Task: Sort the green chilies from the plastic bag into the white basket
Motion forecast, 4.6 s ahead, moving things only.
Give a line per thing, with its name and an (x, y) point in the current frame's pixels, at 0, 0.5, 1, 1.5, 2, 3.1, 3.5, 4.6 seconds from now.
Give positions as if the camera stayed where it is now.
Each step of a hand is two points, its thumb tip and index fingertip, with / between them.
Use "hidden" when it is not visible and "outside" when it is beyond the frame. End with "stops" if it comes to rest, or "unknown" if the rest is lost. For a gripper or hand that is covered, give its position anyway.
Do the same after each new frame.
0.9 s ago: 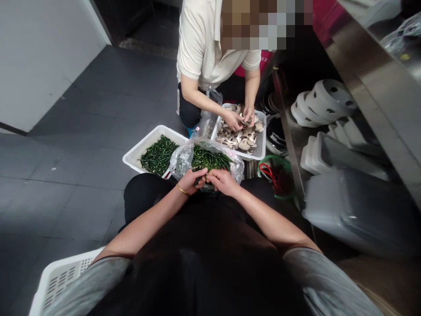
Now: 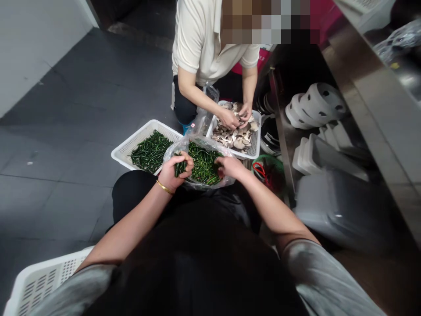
handful of green chilies: (180, 167) (183, 172) (191, 167) (193, 174) (193, 170) (191, 169) (188, 169) (181, 160)
left hand: (187, 154)/(186, 157) (196, 161)/(192, 164) (205, 167)/(202, 167) (206, 177)/(201, 179) (205, 170)/(200, 175) (203, 167)/(202, 168) (197, 163)/(194, 167) (187, 150)/(182, 154)
right hand: (217, 169)/(214, 166) (216, 177)/(213, 176) (209, 169)/(212, 170) (200, 168)/(206, 177) (209, 166)/(213, 166) (211, 168)/(211, 170) (209, 172)/(211, 172) (210, 174)/(214, 176)

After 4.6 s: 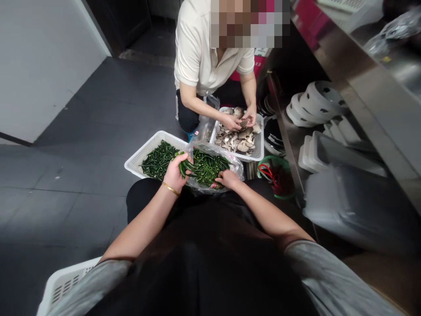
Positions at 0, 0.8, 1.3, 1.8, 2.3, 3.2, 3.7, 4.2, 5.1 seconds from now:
handful of green chilies: (185, 167) (199, 179) (204, 189) (193, 181) (201, 186) (189, 182) (193, 184) (146, 155) hidden
left hand: (190, 157)/(186, 161) (209, 174)/(205, 174) (211, 198)/(211, 195) (203, 178)/(204, 176) (214, 178)/(209, 181) (198, 173)/(202, 176) (206, 181)/(207, 182) (147, 146)/(149, 146) (191, 159)/(189, 160)
right hand: (215, 178)/(219, 180) (211, 172)/(214, 176) (208, 185)/(213, 193) (226, 174)/(231, 173) (216, 179)/(219, 182) (211, 163)/(211, 163) (206, 172)/(208, 174) (216, 179)/(217, 177) (223, 158)/(225, 156)

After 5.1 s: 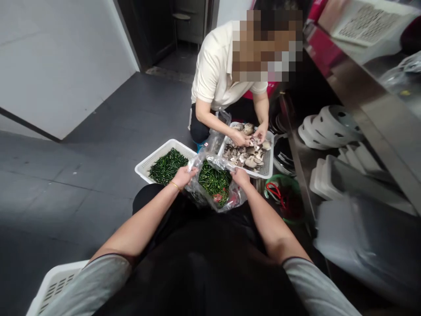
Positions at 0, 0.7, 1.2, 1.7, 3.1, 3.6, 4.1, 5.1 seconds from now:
left hand: (201, 170)/(198, 170) (193, 153)/(192, 154) (191, 160)/(191, 160) (190, 154)/(186, 151) (182, 156)/(178, 159) (208, 158)/(204, 161) (201, 153)/(198, 156) (205, 210)/(207, 208)
right hand: (231, 171)/(234, 170) (243, 160)/(241, 162) (257, 165)/(256, 167) (247, 175)/(253, 161) (244, 170)/(244, 162) (230, 162)/(226, 161) (236, 161)/(239, 157) (226, 191)/(226, 189)

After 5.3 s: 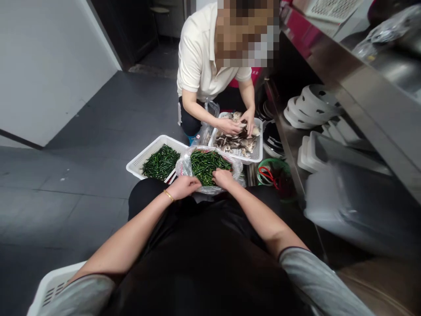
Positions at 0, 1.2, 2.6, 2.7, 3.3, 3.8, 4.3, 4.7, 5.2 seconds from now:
handful of green chilies: hidden (207, 170) (206, 166) (200, 160) (205, 167) (191, 155) (198, 169) (185, 154) (197, 161)
left hand: (201, 185)/(201, 189) (209, 173)/(207, 177) (212, 167)/(210, 169) (209, 162)/(206, 163) (212, 170)/(208, 173) (197, 157)/(196, 156) (210, 165)/(202, 170) (194, 154)/(194, 153) (208, 162)/(203, 167)
right hand: (213, 178)/(215, 176) (216, 154)/(218, 166) (214, 166)/(215, 167) (217, 176)/(218, 175) (210, 162)/(213, 165) (215, 158)/(220, 161) (207, 174)/(210, 179) (206, 163)/(205, 160) (208, 153)/(206, 156)

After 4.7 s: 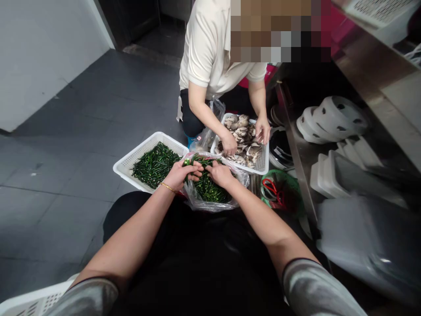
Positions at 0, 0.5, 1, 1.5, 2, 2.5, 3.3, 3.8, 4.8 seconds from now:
handful of green chilies: (189, 166) (202, 176) (194, 170) (193, 169) (199, 169) (192, 168) (206, 171) (197, 169) (198, 174)
left hand: (200, 168)/(200, 165) (217, 180)/(210, 184) (207, 173)/(202, 174) (205, 168)/(202, 169) (213, 175)/(209, 172) (207, 170)/(200, 170) (213, 179)/(208, 175) (210, 177)/(209, 172) (212, 178)/(207, 179)
right hand: (210, 174)/(208, 169) (217, 167)/(213, 169) (220, 173)/(221, 172) (213, 169)/(213, 171) (215, 166)/(218, 169) (225, 172)/(227, 174) (214, 172)/(218, 176) (221, 176)/(226, 180) (223, 176)/(223, 177)

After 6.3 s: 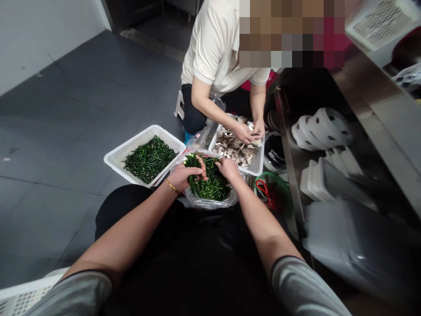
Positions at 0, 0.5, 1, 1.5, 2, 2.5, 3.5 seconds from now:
handful of green chilies: (192, 163) (203, 169) (189, 161) (194, 164) (195, 166) (196, 166) hidden
left hand: (205, 171)/(202, 165) (214, 178)/(210, 173) (202, 167)/(198, 163) (206, 173)/(202, 169) (206, 179)/(207, 172) (208, 177)/(204, 172) (144, 136)/(136, 136)
right hand: (218, 163)/(219, 164) (213, 171)/(217, 176) (217, 179)/(218, 179) (212, 176)/(213, 177) (214, 169)/(215, 172) (205, 182)/(209, 185) (227, 174)/(226, 176)

